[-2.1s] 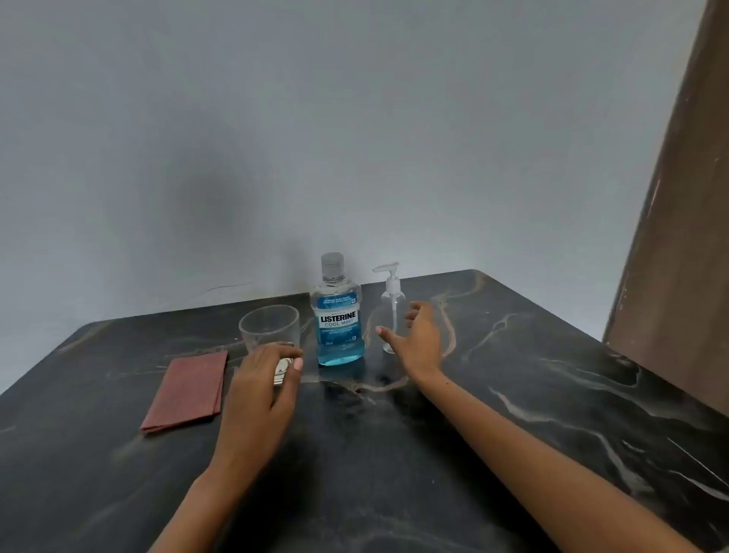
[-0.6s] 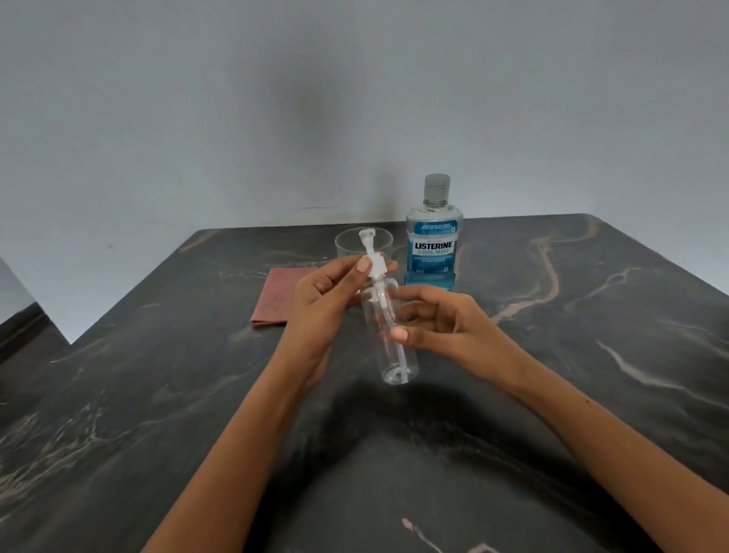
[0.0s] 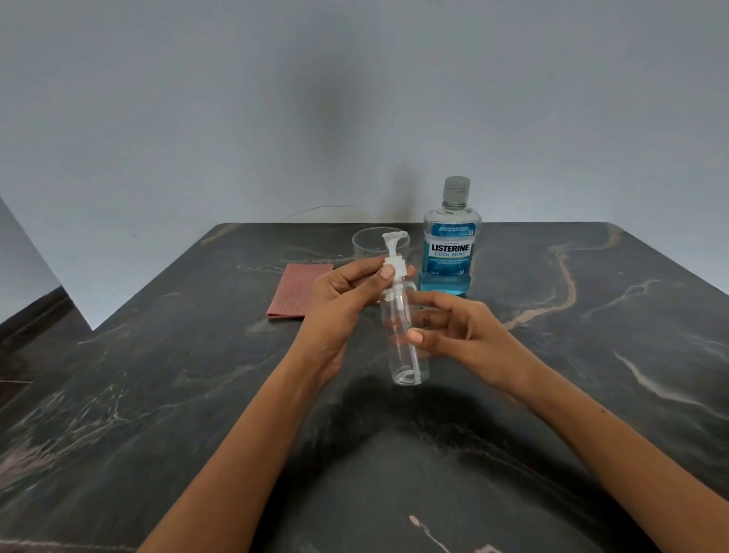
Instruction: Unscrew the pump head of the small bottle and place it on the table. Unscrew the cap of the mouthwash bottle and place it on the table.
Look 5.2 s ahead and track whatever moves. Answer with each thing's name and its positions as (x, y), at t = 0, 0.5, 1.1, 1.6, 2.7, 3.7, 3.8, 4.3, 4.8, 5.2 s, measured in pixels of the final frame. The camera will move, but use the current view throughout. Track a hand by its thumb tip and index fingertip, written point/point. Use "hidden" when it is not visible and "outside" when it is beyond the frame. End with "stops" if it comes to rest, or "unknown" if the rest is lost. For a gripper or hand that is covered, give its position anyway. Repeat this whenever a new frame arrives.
white pump head with tube: (394, 263) (397, 269) (400, 272) (402, 273) (376, 191) (360, 329) (360, 329) (360, 337) stops
left hand: (389, 275)/(397, 264) (389, 269)/(395, 256) (395, 276)/(383, 250) (392, 277)/(385, 251) (386, 179)/(374, 184) (370, 323)/(355, 330) (371, 321)/(354, 330) (355, 304)/(349, 314) (374, 248)/(372, 251) (407, 230)/(404, 232)
right hand: (409, 338)/(397, 297) (406, 342)/(402, 302) (408, 344)/(404, 303) (409, 348)/(407, 305) (405, 357)/(412, 313) (392, 358)/(401, 315) (391, 358)/(399, 315) (407, 375)/(405, 316) (445, 268)/(476, 245) (418, 244)/(472, 225)

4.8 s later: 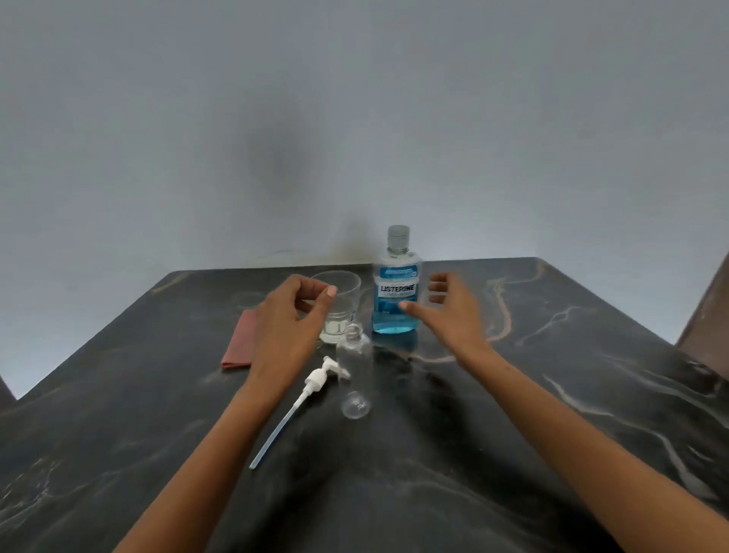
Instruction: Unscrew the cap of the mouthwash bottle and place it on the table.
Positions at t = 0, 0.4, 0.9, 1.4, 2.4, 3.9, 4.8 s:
Listerine mouthwash bottle: (396, 291) (412, 282) (443, 325) (442, 345) (433, 344) (443, 344) (443, 344)
translucent mouthwash cap: (399, 237) (399, 237) (444, 262) (446, 276) (438, 272) (498, 308) (507, 402)
left hand: (335, 286)/(333, 290) (364, 269)/(362, 271) (370, 261)/(369, 265) (440, 261)/(444, 233) (448, 281)/(443, 246) (514, 304)/(495, 284) (363, 302)/(362, 303)
right hand: (402, 301)/(430, 279) (378, 279)/(426, 260) (409, 331)/(457, 295) (429, 351)/(467, 312) (430, 349)/(460, 314) (468, 332)/(503, 282) (488, 415)/(484, 376)

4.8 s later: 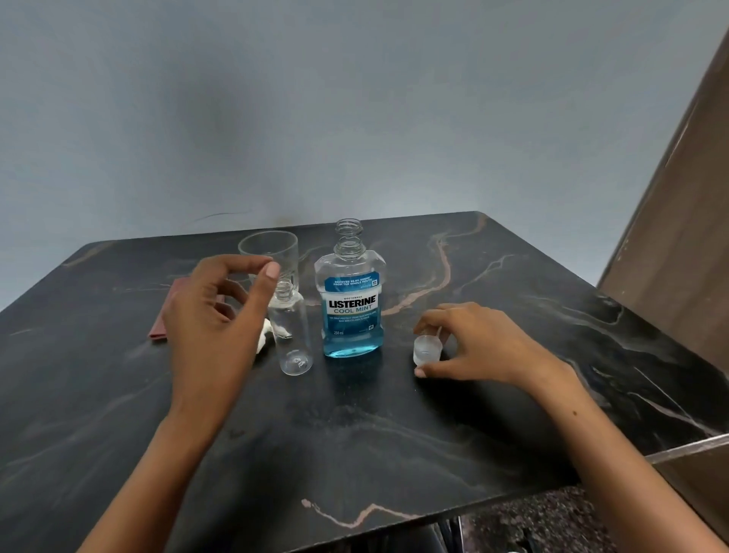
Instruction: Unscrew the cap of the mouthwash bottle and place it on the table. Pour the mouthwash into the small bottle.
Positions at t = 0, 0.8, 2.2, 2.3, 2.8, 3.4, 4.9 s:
small clear plastic bottle: (290, 330) (283, 329) (269, 334) stops
Listerine mouthwash bottle: (351, 304) (335, 300) (342, 292) (343, 289) (349, 285) (348, 276) (349, 265)
left hand: (272, 264)/(273, 265) (291, 322)/(273, 288) (283, 308)/(276, 291) stops
right hand: (412, 365)/(410, 330) (349, 294)/(360, 253) (343, 291)/(310, 258) (344, 288)/(307, 256) (347, 278)/(305, 248) (344, 270)/(302, 244) (343, 269)/(296, 245)

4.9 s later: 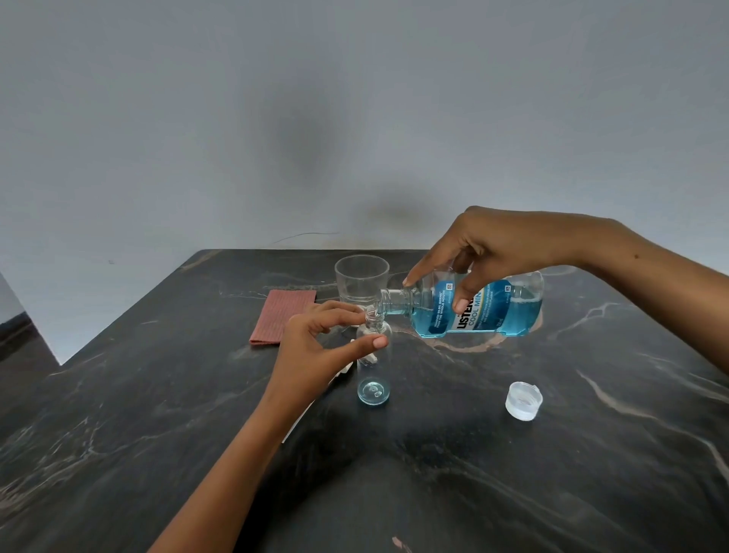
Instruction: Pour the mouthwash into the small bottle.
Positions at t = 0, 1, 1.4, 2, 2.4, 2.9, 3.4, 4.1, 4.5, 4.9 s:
Listerine mouthwash bottle: (472, 304) (470, 299) (471, 297) (472, 296) (472, 295) (473, 292) stops
right hand: (449, 304)/(403, 275) (446, 297)/(400, 273) (446, 296)/(401, 276) stops

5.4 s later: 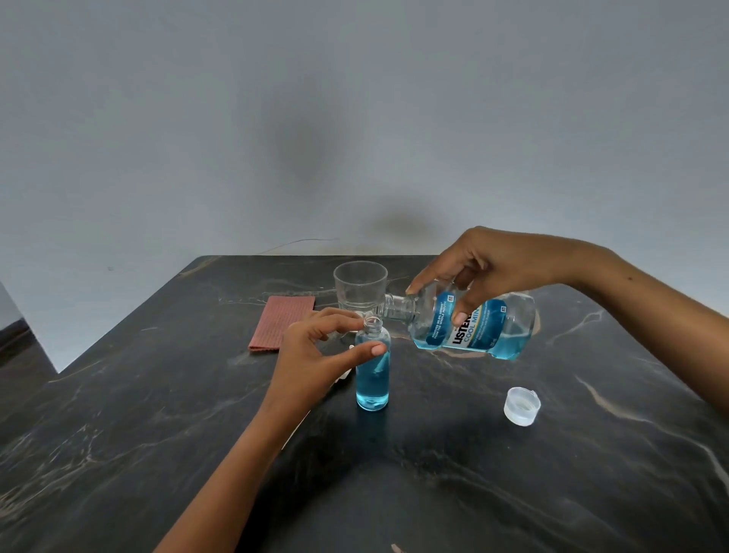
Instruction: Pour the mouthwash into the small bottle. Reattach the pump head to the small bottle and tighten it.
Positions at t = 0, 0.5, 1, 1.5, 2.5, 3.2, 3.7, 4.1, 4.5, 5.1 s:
small clear plastic bottle: (372, 365) (373, 365) (373, 364) (373, 365) (364, 373) (362, 371) (363, 374) (360, 375) (359, 375) (349, 375)
white pump head with tube: (344, 374) (344, 374) (344, 374) (344, 374) (313, 271) (317, 196) (364, 290) (357, 321) (358, 322) (347, 322)
Listerine mouthwash bottle: (467, 322) (452, 338) (443, 344) stops
left hand: (385, 345)/(374, 323) (383, 347)/(374, 326) (383, 346)/(375, 323) (352, 313)/(364, 311) (319, 267)/(316, 264) (320, 200)/(317, 186) (370, 294)/(366, 273) (363, 320)/(366, 304) (366, 325)/(359, 300) (354, 332)/(349, 311)
right hand: (450, 311)/(408, 284) (459, 327)/(453, 282) (455, 338)/(455, 293) (431, 371)/(448, 350) (353, 399)/(367, 358) (351, 399)/(367, 360) (352, 400)/(368, 356) (349, 398)/(368, 354) (347, 398)/(364, 351) (326, 384)/(352, 351)

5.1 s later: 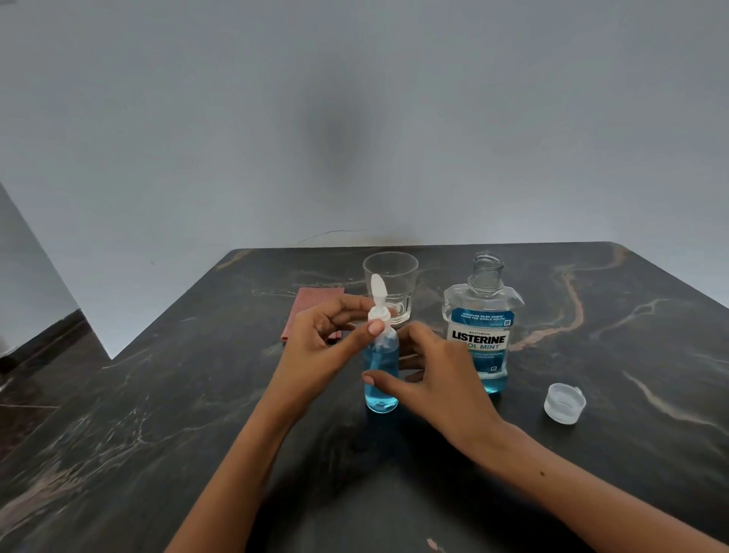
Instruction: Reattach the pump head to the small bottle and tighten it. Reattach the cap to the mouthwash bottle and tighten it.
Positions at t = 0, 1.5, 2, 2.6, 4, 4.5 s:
small clear plastic bottle: (382, 367) (369, 367) stops
white pump head with tube: (379, 314) (367, 315) stops
translucent mouthwash cap: (564, 404) (564, 404) (564, 404) (570, 404) (497, 255) (494, 265)
left hand: (386, 324)/(380, 303) (374, 323)/(379, 304) (349, 373)/(339, 352) (491, 345)/(444, 274) (481, 309)/(468, 278) (479, 307)/(465, 279)
right hand: (359, 376)/(384, 343) (349, 374)/(374, 340) (397, 404)/(406, 366) (556, 416)/(559, 367) (503, 278)/(470, 255) (480, 285)/(473, 254)

